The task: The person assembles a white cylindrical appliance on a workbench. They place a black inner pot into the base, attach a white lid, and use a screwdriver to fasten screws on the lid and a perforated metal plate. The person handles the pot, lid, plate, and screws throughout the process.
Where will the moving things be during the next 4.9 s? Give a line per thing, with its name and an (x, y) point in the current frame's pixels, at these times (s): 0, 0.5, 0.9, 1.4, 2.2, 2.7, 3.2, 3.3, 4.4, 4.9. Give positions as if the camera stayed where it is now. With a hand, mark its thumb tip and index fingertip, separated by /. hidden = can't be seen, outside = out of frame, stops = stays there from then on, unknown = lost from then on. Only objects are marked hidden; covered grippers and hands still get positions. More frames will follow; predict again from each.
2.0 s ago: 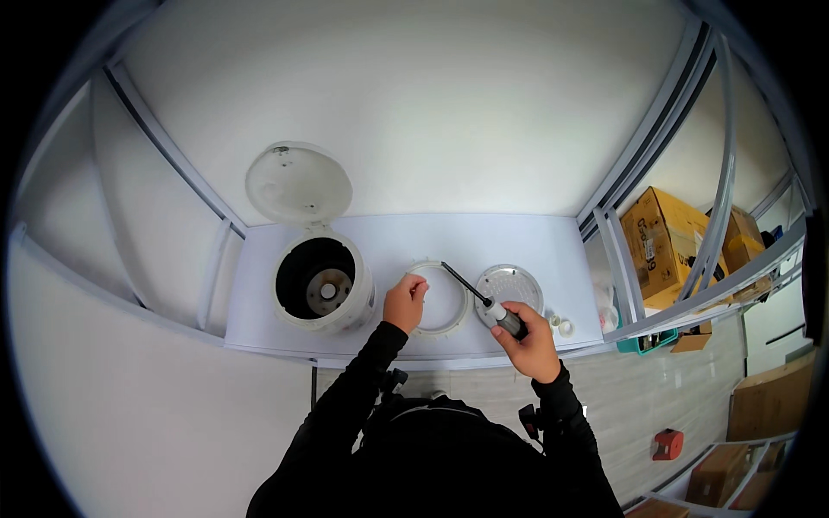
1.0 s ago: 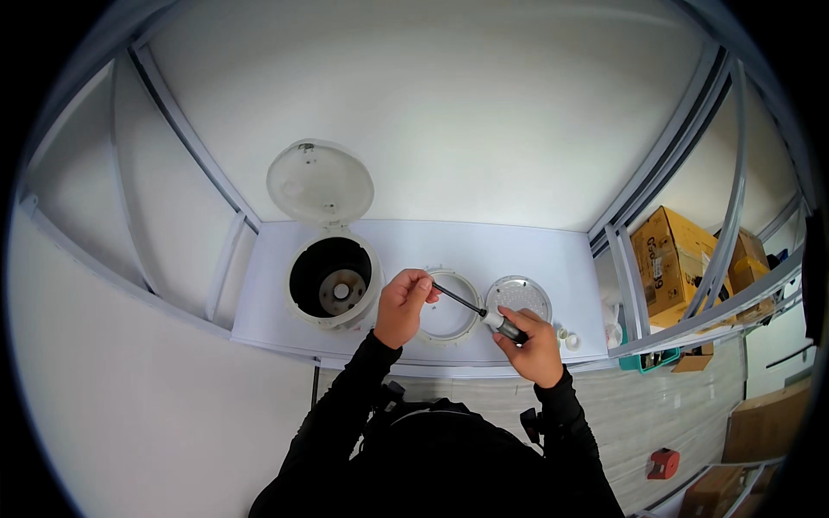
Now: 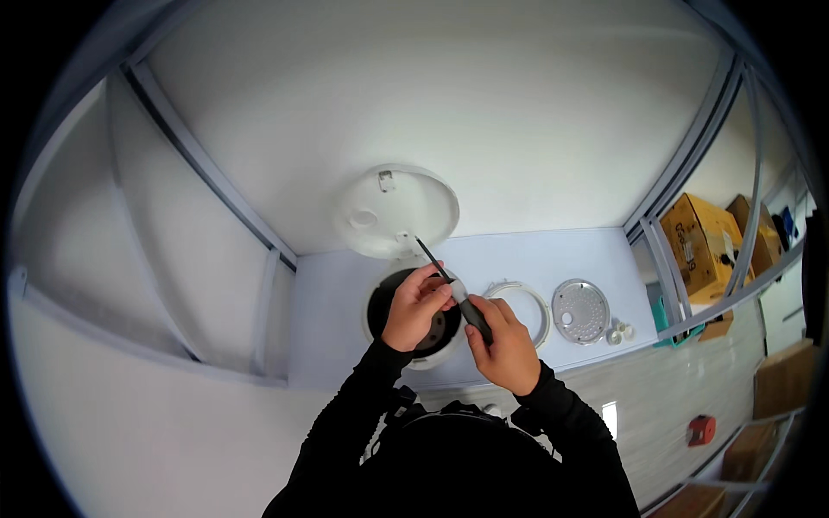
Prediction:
gray-handled screwdriver: (456, 287) (423, 294) (414, 292) stops
small screw: (416, 237) (398, 238) stops
left hand: (446, 288)/(442, 266) (419, 290)/(425, 273) (412, 288)/(420, 273) (414, 288)/(421, 269) (418, 284)/(427, 275) (415, 283)/(425, 269) (411, 281)/(425, 263) (413, 282)/(427, 263) (415, 286)/(427, 259) (420, 284)/(427, 261)
right hand: (472, 331)/(473, 299) (417, 330)/(429, 304) (407, 327)/(420, 301) (417, 314)/(426, 305) (402, 327)/(428, 302) (404, 319)/(428, 300) (407, 312)/(421, 303) (406, 314)/(424, 302) (414, 317)/(425, 306) (406, 322)/(430, 309)

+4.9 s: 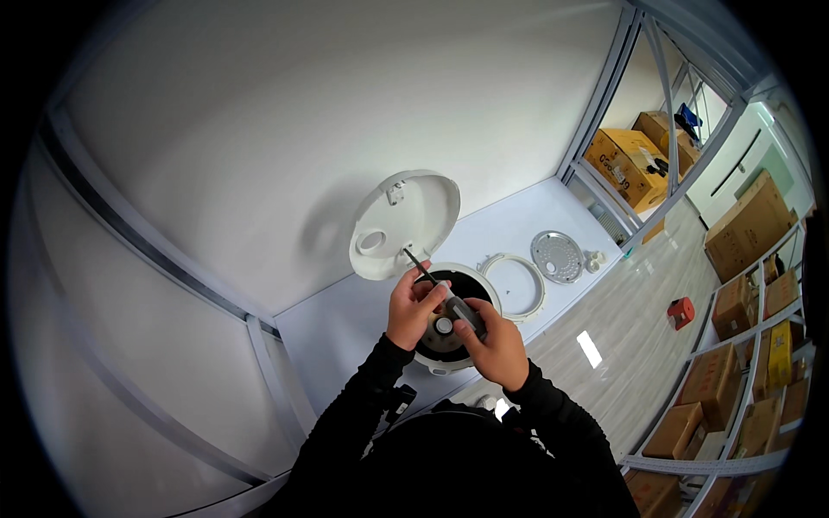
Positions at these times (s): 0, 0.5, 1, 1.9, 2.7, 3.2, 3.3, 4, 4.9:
gray-handled screwdriver: (443, 290) (462, 285) (572, 233) (590, 262) (584, 266) stops
small screw: (508, 291) (508, 291) (508, 291) hidden hidden (542, 260) (541, 260) (540, 266) (535, 265)
left hand: (440, 286)/(429, 264) (429, 286)/(418, 262) (519, 295)/(512, 282) (493, 296)/(490, 296) (534, 267)/(530, 262) (535, 266)/(531, 258) (536, 268)/(532, 261) stops
right hand: (457, 324)/(467, 303) (487, 313)/(491, 289) (580, 271)/(581, 244) (600, 282)/(598, 269) (599, 283)/(595, 268) (598, 288)/(594, 273) (598, 287)/(594, 272) (599, 283)/(591, 267) (601, 287)/(590, 264)

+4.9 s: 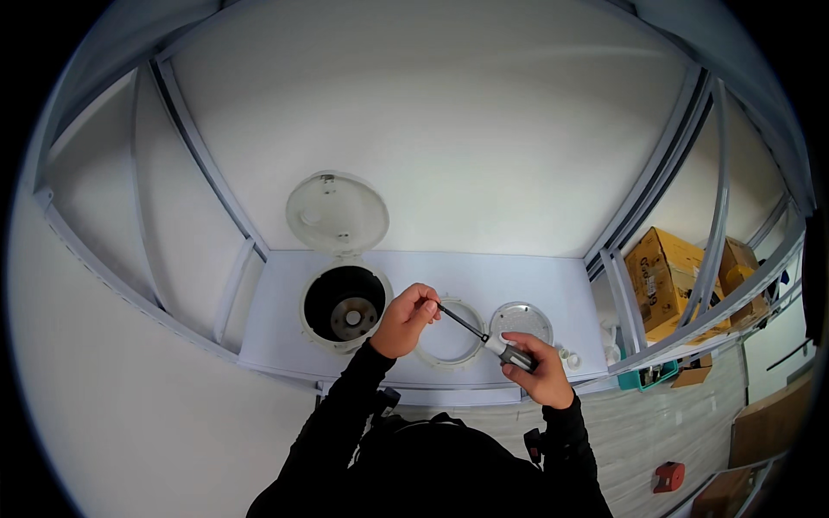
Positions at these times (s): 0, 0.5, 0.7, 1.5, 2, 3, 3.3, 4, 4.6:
gray-handled screwdriver: (492, 343) (426, 314) (399, 270) (349, 242) (346, 237) (336, 228) stops
small screw: (424, 298) (375, 268) (373, 216) (339, 193) stops
left hand: (432, 304)/(437, 302) (386, 272)/(386, 251) (378, 278)/(372, 242) (351, 249)/(369, 235) (349, 244)/(366, 232) (335, 229)/(364, 216) stops
right hand: (506, 370)/(505, 339) (449, 347)/(447, 315) (409, 312)/(415, 282) (337, 278)/(344, 249) (331, 273)/(339, 243) (324, 269)/(332, 237) (320, 267)/(336, 238) (318, 262)/(333, 234) (319, 265)/(330, 232)

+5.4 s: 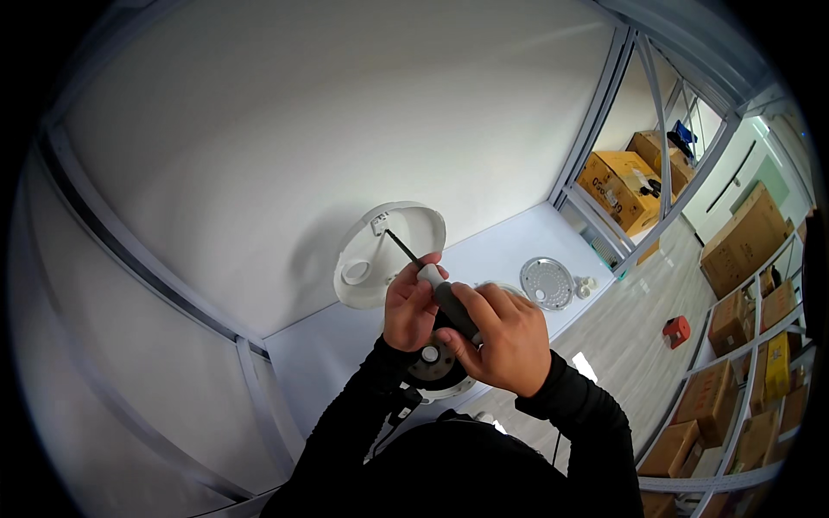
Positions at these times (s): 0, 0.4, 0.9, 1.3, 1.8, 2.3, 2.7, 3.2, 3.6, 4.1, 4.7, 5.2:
gray-handled screwdriver: (430, 275) (430, 273) (433, 275) (453, 281) (539, 265) (535, 277) (565, 264) (554, 264) (555, 259) (553, 252) (523, 273) (512, 286)
perforated metal plate: (547, 282) (547, 282) (547, 282) (547, 282) (547, 282) (547, 282) (547, 282) (542, 287) (540, 286) (539, 282) (507, 309) (496, 316)
left hand: (419, 281)/(434, 257) (419, 280)/(433, 252) (420, 278)/(431, 252) (399, 275)/(398, 244) (414, 298)/(422, 281) (483, 321)/(477, 308) (546, 320)/(530, 288) (549, 322)/(520, 289) (546, 322)/(519, 289) (544, 316)/(519, 280) (514, 346)/(486, 309) (506, 354)/(474, 316)
right hand: (452, 328)/(457, 288) (454, 325)/(464, 294) (462, 327)/(463, 290) (484, 322)/(483, 291) (518, 293)/(524, 288) (540, 293)/(546, 290) (568, 281)/(569, 279) (559, 281)/(562, 281) (560, 275)/(559, 277) (557, 269)/(557, 270) (531, 291)/(530, 292) (519, 302)/(520, 301)

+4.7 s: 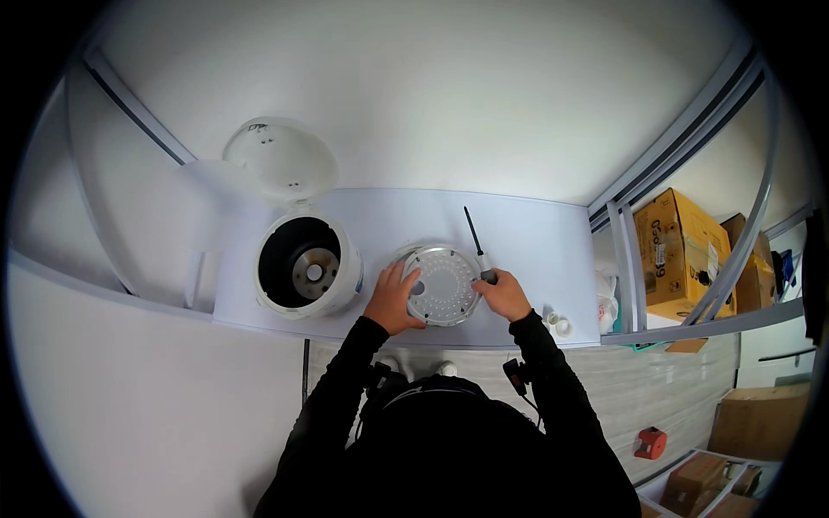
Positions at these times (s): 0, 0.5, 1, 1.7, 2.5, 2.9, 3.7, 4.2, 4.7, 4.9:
gray-handled screwdriver: (483, 260) (463, 266) (458, 270) (454, 267) (451, 273) (460, 273) (487, 280) (493, 298) (502, 305) (501, 306)
perforated metal plate: (440, 285) (425, 284) stops
left hand: (422, 326)/(417, 270) (409, 327)/(403, 270) (407, 325)/(403, 268) (414, 323)/(394, 271) (417, 309)/(395, 274) (416, 307)/(395, 275) (443, 299)/(444, 295) (425, 270)/(429, 267) (440, 282)/(441, 276) (438, 284)/(440, 277)
right hand: (475, 283)/(482, 285) (455, 287)/(465, 288) (450, 292)/(461, 292) (448, 289)/(458, 284) (450, 293)/(459, 280) (458, 289)/(467, 276) (485, 298)/(493, 288) (498, 313)/(498, 294) (508, 322)/(508, 300) (507, 323)/(507, 301)

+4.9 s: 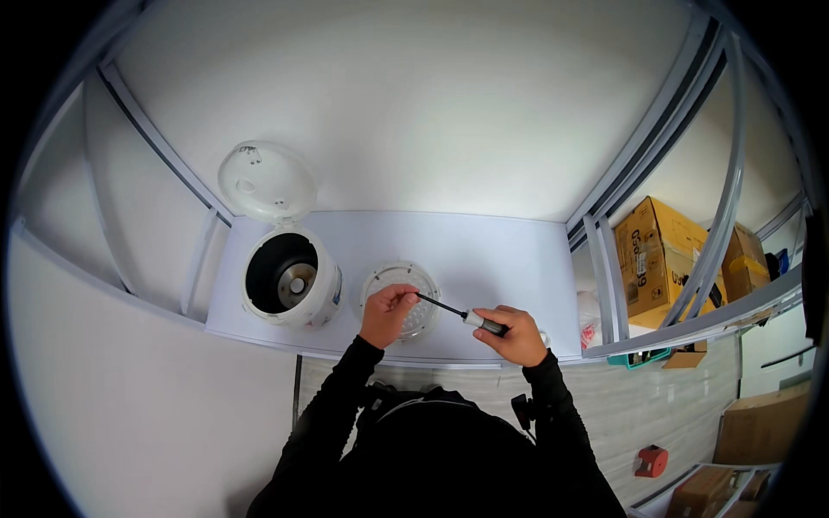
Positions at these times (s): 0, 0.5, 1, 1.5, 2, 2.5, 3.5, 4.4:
gray-handled screwdriver: (471, 317) (471, 316) (477, 297) (446, 317) (437, 321) (434, 322) (428, 314) (425, 315)
left hand: (412, 297)/(414, 291) (408, 296)/(413, 295) (421, 309)/(422, 299) (417, 338)/(422, 326) (419, 335)/(424, 328) (420, 336)/(424, 330) (420, 339)/(411, 333) (420, 338)/(427, 325)
right hand: (478, 334)/(477, 312) (492, 334)/(490, 304) (509, 293)/(520, 276) (452, 319)/(462, 300) (441, 322)/(452, 304) (438, 321)/(448, 302) (425, 312)/(451, 304) (427, 307)/(439, 290)

